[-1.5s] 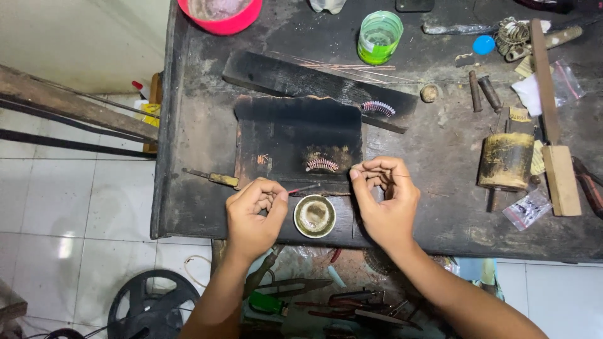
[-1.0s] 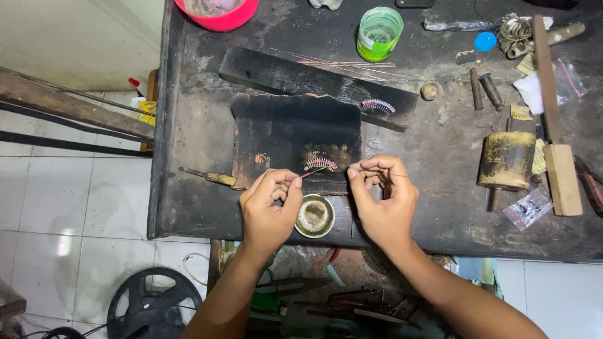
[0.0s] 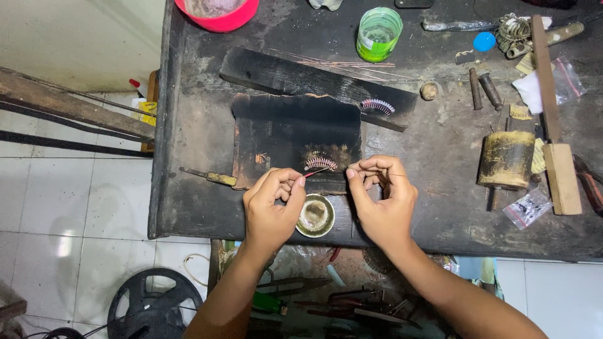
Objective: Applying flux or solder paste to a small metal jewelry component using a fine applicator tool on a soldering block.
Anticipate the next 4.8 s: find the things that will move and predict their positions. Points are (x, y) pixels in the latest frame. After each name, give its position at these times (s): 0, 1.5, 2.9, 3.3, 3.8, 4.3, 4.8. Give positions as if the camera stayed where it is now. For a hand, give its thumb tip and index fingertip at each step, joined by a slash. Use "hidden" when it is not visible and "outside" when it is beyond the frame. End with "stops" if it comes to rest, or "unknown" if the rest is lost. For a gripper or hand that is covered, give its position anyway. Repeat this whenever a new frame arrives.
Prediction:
red-handled fine applicator: (312, 173) (312, 173) (301, 191) (303, 210) (303, 208) (302, 207) (310, 173)
left hand: (299, 178)/(300, 179) (298, 178)/(299, 178) (285, 193)/(288, 196) (289, 210)/(289, 212) (288, 207)/(287, 210) (287, 206)/(287, 209) (293, 179)/(296, 180)

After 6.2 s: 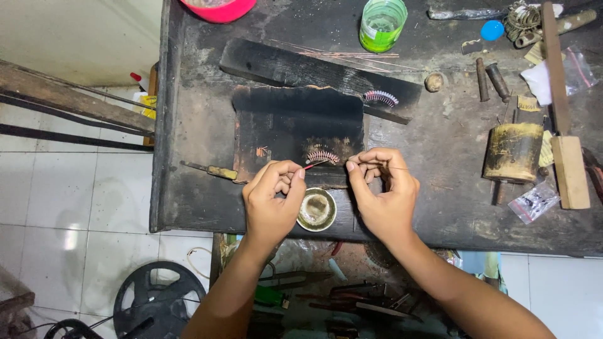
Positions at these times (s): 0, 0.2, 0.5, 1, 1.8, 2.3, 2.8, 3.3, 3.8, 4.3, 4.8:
red-handled fine applicator: (314, 165) (313, 165) (313, 164) (313, 164) (313, 164) (313, 164) (310, 175) (305, 202) (306, 203) (311, 167) (315, 166)
left hand: (297, 169)/(300, 171) (297, 170)/(300, 171) (298, 170)/(299, 171) (298, 170)/(299, 171) (298, 170)/(299, 171) (298, 171)/(299, 171) (293, 179)/(295, 181) (291, 198)/(290, 205) (289, 199)/(289, 205) (293, 174)/(296, 172) (298, 172)/(301, 168)

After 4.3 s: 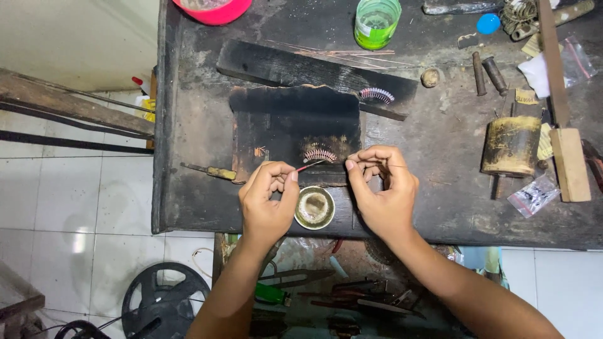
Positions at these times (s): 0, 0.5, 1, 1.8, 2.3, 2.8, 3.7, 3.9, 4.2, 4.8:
red-handled fine applicator: (307, 166) (311, 165) (312, 165) (311, 164) (303, 196) stops
left hand: (289, 173)/(292, 170) (295, 171)/(297, 167) (296, 170)/(299, 167) (295, 170)/(298, 166) (285, 196)/(288, 197) (285, 197)/(286, 199) (287, 199)/(288, 201) (288, 199)/(290, 202) (283, 196)/(286, 199) (283, 196)/(286, 199)

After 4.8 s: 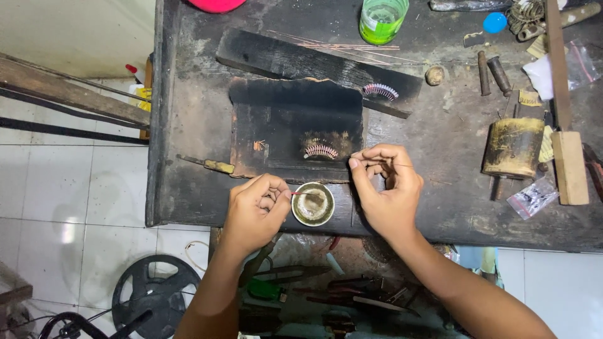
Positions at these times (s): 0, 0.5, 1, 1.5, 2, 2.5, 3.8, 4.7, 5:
red-handled fine applicator: (301, 193) (303, 195) (303, 195) (305, 161) (309, 157) stops
left hand: (283, 192)/(286, 195) (286, 193)/(288, 196) (285, 191)/(288, 195) (286, 167)/(290, 168) (292, 163)/(294, 164) stops

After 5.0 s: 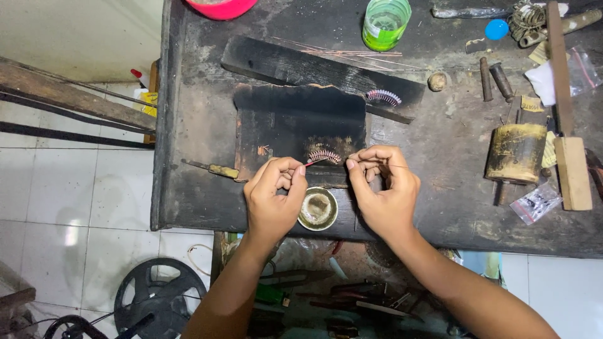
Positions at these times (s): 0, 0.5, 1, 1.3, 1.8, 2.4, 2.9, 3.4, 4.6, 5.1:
red-handled fine applicator: (314, 162) (312, 163) (314, 164) (314, 163) (315, 163) (313, 165) (306, 201) stops
left hand: (298, 167)/(300, 167) (296, 168)/(299, 167) (298, 169)/(301, 166) (298, 169)/(301, 166) (298, 168)/(303, 166) (297, 171)/(301, 168) (292, 196)/(291, 201) stops

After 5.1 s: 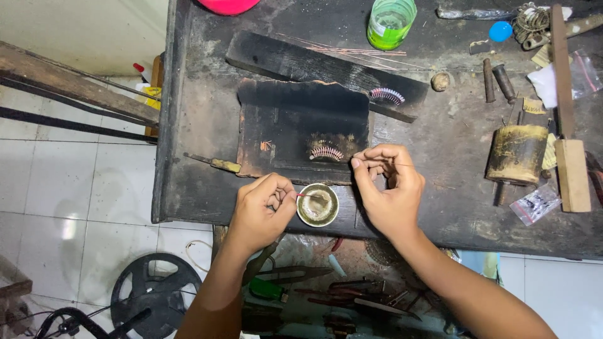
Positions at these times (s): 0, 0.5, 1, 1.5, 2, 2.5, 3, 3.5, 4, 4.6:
red-handled fine applicator: (306, 195) (309, 197) (307, 180) (314, 158) stops
left hand: (291, 192)/(291, 196) (296, 192)/(296, 199) (289, 179)/(294, 183) (298, 163)/(301, 164) stops

